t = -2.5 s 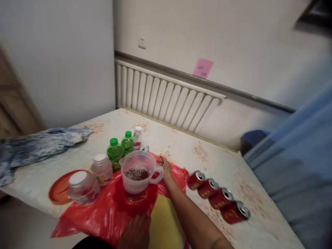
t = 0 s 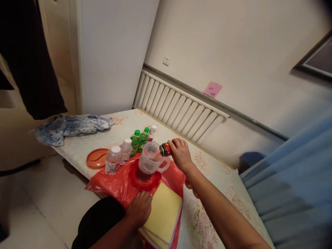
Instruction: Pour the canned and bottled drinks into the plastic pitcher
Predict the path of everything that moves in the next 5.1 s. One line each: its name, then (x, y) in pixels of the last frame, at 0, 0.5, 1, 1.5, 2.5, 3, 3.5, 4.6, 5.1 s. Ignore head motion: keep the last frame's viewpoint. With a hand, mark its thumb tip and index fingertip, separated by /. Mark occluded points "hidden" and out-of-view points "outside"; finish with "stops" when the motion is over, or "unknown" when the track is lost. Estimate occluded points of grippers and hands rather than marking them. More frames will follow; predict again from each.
red drink can: (210, 200) (210, 200) (210, 200) (210, 200) (210, 200) (210, 200) (210, 200) (189, 171) (170, 149)
right hand: (171, 148)/(168, 142) (169, 146)/(164, 140) (169, 145)/(164, 141) (168, 146)/(162, 142) (161, 154)/(164, 149) (162, 158)/(166, 152) (202, 208)/(202, 204) (189, 176)/(193, 165) (174, 149)/(171, 141)

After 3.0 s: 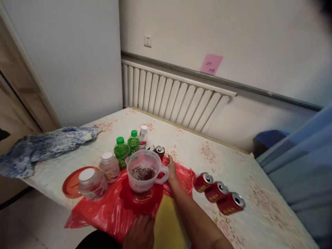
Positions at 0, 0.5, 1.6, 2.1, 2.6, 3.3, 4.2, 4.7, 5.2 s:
red drink can: (231, 204) (231, 204) (196, 180) (164, 157) (159, 158) (158, 158) (154, 160) (154, 160) (171, 152)
right hand: (160, 163)/(165, 154) (220, 222)/(219, 216) (196, 190)/(198, 173) (169, 157)/(163, 147) (162, 155)/(155, 149) (161, 156)/(153, 150) (157, 156)/(151, 150) (158, 157)/(151, 151) (170, 160)/(171, 145)

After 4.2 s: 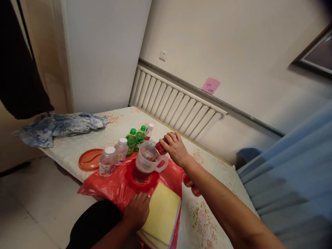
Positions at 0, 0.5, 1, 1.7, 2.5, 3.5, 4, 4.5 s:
red drink can: (162, 147) (162, 148) (172, 147) (167, 154) stops
red drink can: (196, 190) (196, 190) (196, 190) (196, 190) (196, 190) (176, 153) (164, 149) (163, 148)
right hand: (165, 145)/(160, 141) (165, 146)/(160, 142) (170, 153)/(173, 142) (164, 157)/(168, 151) (202, 195)/(207, 193) (181, 159)/(181, 146) (168, 147)/(165, 141) (166, 146)/(162, 141)

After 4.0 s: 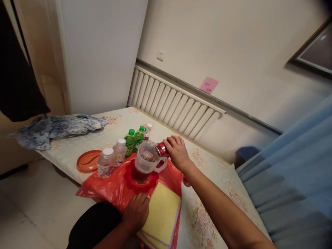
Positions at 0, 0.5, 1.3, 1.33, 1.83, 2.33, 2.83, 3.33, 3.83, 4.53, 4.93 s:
red drink can: (163, 149) (161, 148) (161, 148) (161, 148) (161, 148) (162, 149) (173, 149) (172, 157) (171, 164) stops
right hand: (167, 147)/(163, 141) (165, 146)/(161, 141) (165, 147)/(159, 142) (165, 147)/(160, 142) (165, 147)/(160, 142) (166, 147)/(161, 141) (172, 154)/(174, 143) unknown

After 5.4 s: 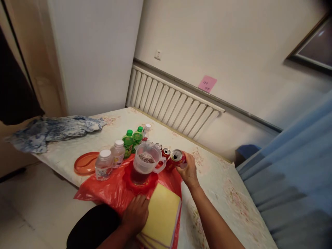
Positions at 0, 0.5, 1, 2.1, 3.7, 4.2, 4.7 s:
red drink can: (178, 158) (165, 150) (164, 151) (162, 151) (183, 168) (179, 173) (180, 173)
right hand: (178, 164)/(181, 152) (171, 154)/(166, 143) (170, 151)/(164, 142) (165, 150)/(161, 143) (179, 172)/(183, 168) (178, 182)/(183, 175) (196, 245)/(192, 248)

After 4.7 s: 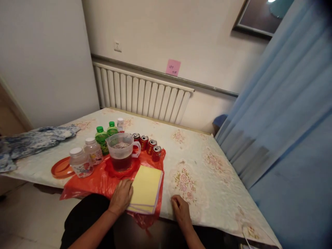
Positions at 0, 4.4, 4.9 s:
left hand: (132, 186)/(134, 184) (148, 173)/(147, 182) (148, 173)/(148, 182)

